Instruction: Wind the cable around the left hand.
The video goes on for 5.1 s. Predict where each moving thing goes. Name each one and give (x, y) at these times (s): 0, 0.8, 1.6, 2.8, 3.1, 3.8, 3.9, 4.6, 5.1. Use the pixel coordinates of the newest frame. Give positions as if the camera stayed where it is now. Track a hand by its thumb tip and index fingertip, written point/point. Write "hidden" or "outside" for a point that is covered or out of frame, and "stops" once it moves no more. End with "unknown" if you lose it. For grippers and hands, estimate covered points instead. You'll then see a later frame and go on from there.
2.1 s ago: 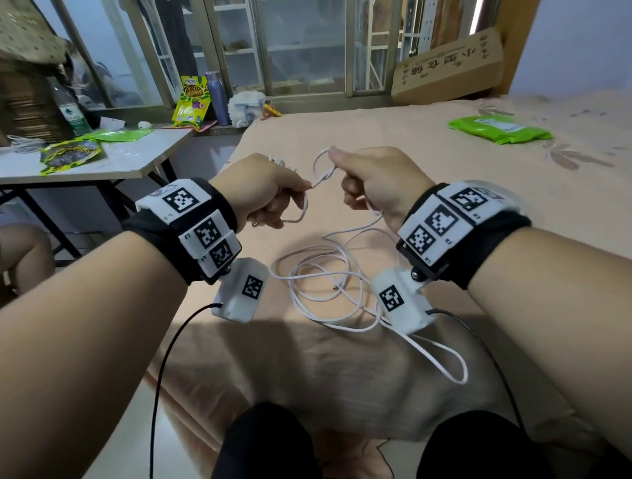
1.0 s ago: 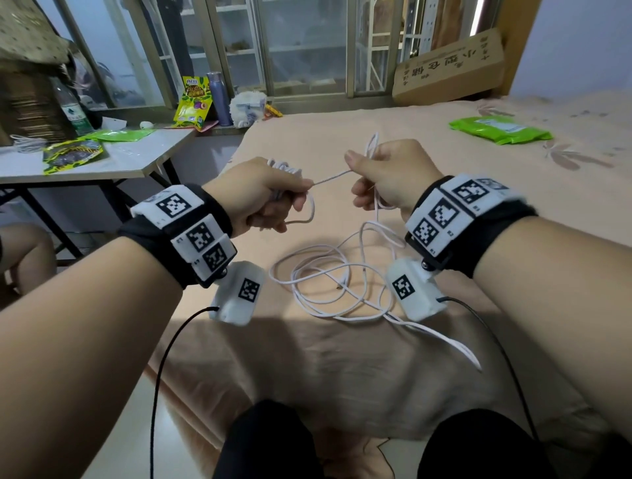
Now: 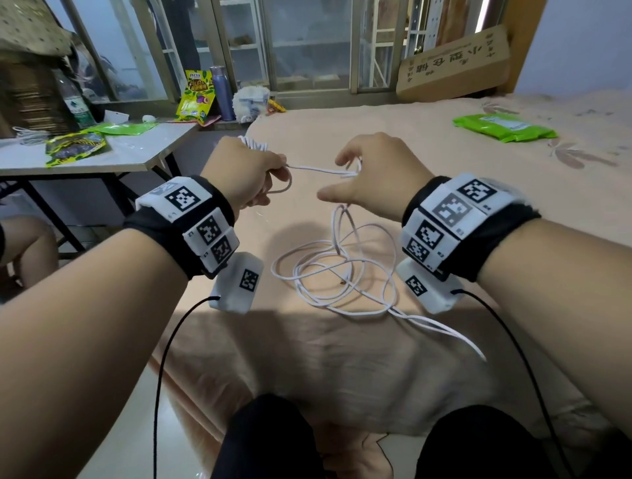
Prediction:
left hand: (282, 157)/(285, 177) (277, 171)/(278, 192) (314, 137)/(293, 155) (293, 103)/(300, 112) (308, 155)/(293, 198) (315, 181)/(300, 193) (310, 163)/(302, 185) (305, 164)/(324, 223) (301, 161)/(304, 238)
right hand: (321, 186)/(338, 175) (346, 163)/(332, 163) (328, 180)/(312, 164) (342, 193)/(302, 191) (345, 188)/(332, 181) (365, 189)/(352, 193) (357, 202)/(342, 191) (324, 208)/(311, 204) (327, 162)/(325, 170)

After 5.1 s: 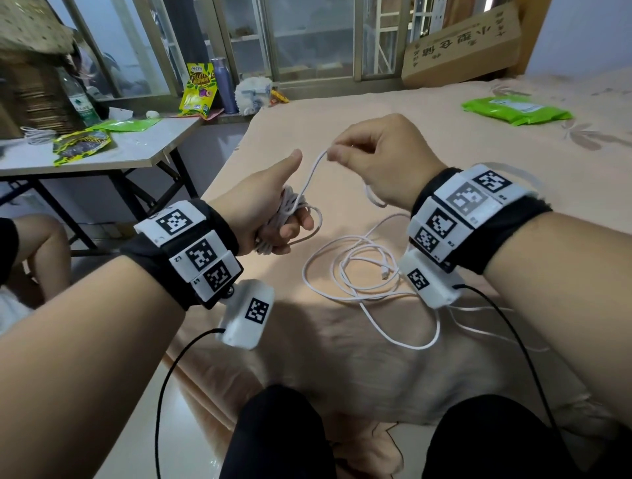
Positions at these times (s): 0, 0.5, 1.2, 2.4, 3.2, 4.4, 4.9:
white cable: (341, 251) (342, 253) (346, 255) (353, 273) (351, 271) (350, 248) (338, 250)
left hand: (304, 149)/(309, 227) (326, 196)/(309, 222) (244, 99)/(268, 104) (324, 170)/(305, 228) (249, 52)/(274, 73) (302, 156)/(305, 187) (269, 138)/(281, 159)
right hand: (330, 149)/(328, 158) (332, 170)/(335, 174) (341, 203)/(326, 216) (325, 176)/(324, 180) (330, 172)/(318, 179) (362, 154)/(328, 137) (347, 150)/(320, 136)

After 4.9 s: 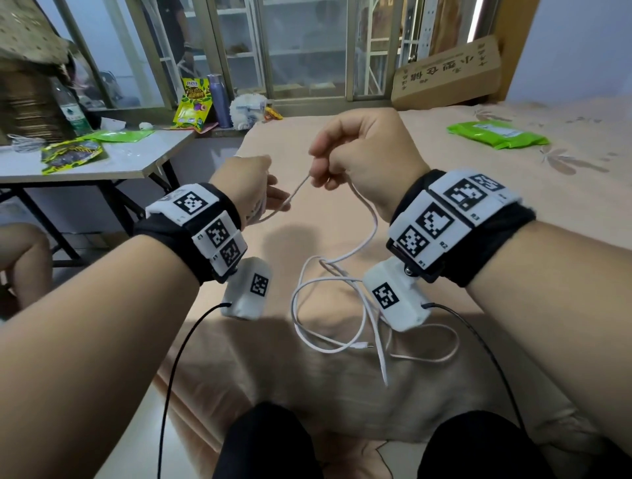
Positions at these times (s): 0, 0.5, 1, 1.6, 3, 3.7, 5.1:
white cable: (331, 267) (324, 268) (331, 261) (326, 255) (252, 212) (289, 221) (315, 297)
left hand: (266, 157)/(276, 177) (304, 165)/(301, 214) (313, 189)/(307, 215) (312, 159)/(299, 191) (261, 123)/(249, 158) (310, 172)/(293, 218) (332, 253)/(316, 292)
right hand: (342, 172)/(316, 159) (331, 179)/(301, 164) (328, 169)/(315, 153) (328, 180)/(313, 180) (293, 224)/(299, 231) (330, 191)/(314, 173) (336, 234)/(339, 265)

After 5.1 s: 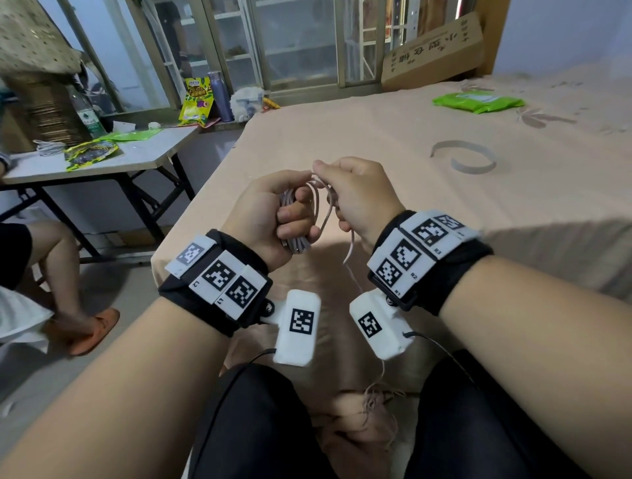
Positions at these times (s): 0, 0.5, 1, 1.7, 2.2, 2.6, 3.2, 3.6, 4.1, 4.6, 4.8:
white cable: (301, 209) (314, 263) (312, 257) (314, 284) (313, 306) (316, 323) (318, 350) (323, 351) (325, 360) (319, 341) (321, 335)
left hand: (311, 172)/(299, 195) (328, 224)/(324, 245) (321, 218)/(311, 240) (319, 243)/(313, 264) (315, 273)/(311, 292) (313, 293)/(308, 313) (306, 324)/(311, 325) (313, 322)/(317, 328) (321, 331)/(322, 333) (334, 337)/(337, 340) (340, 337)/(337, 342)
right hand: (316, 162)/(320, 187) (325, 210)/(328, 227) (328, 218)/(325, 239) (326, 244)/(318, 261) (325, 279)/(321, 286) (328, 315)/(328, 327) (338, 363)/(333, 366) (343, 356)/(336, 358) (338, 383)/(333, 385) (335, 381)/(336, 378) (341, 366)/(339, 366)

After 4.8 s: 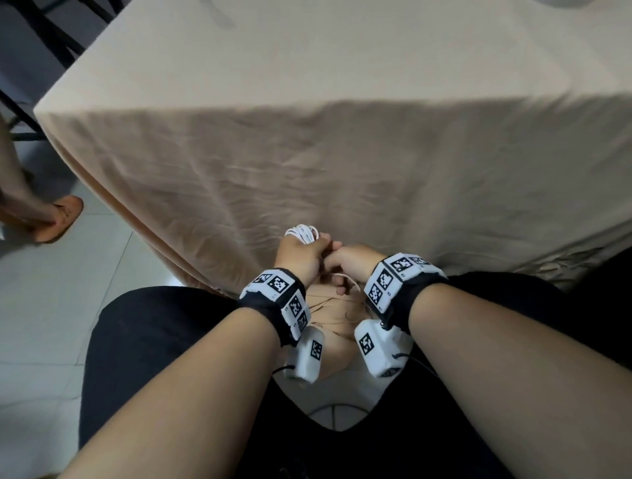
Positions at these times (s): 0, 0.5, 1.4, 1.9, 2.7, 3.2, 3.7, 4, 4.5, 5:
white cable: (304, 236) (319, 266) (314, 272) (291, 257) (282, 255) (284, 241) (278, 222) (270, 216) stops
left hand: (327, 239)/(322, 246) (320, 235)/(333, 265) (320, 236)/(300, 266) (276, 213)/(283, 235) (268, 215)/(278, 230) (296, 218)/(300, 235) (293, 205)/(297, 221) (294, 210)/(300, 221) (295, 210)/(297, 226) (295, 212)/(302, 234)
right hand: (326, 272)/(323, 271) (327, 247)/(329, 234) (317, 234)/(325, 252) (314, 259)/(319, 278) (307, 273)/(307, 279) (307, 272)/(311, 274) (300, 252)/(307, 268) (307, 258)/(312, 267) (300, 250)/(309, 267) (299, 252)/(309, 268)

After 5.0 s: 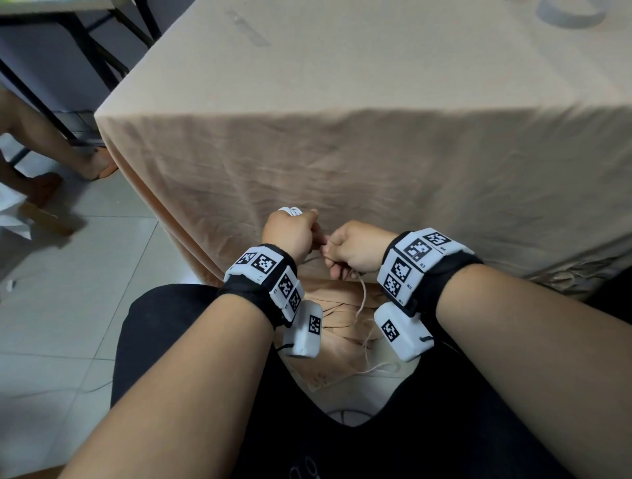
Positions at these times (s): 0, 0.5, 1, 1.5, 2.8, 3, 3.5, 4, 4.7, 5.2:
white cable: (291, 212) (290, 215) (292, 217) (289, 216) (313, 249) (325, 242) (332, 221) (332, 210) (296, 199) (302, 191)
left hand: (316, 213)/(322, 232) (315, 216)/(316, 230) (315, 217)/(317, 232) (311, 220)/(314, 232) (312, 175)/(343, 241) (311, 164)/(328, 238) (311, 143)/(327, 220) (331, 162)/(311, 204) (292, 152)/(301, 169) (310, 162)/(313, 178)
right hand: (319, 250)/(328, 265) (320, 271)/(326, 267) (316, 257)/(322, 273) (316, 268)/(323, 264) (312, 224)/(334, 228) (305, 209)/(332, 213) (308, 165)/(314, 193) (316, 157)/(313, 185) (311, 227)/(315, 248) (304, 237)/(320, 253)

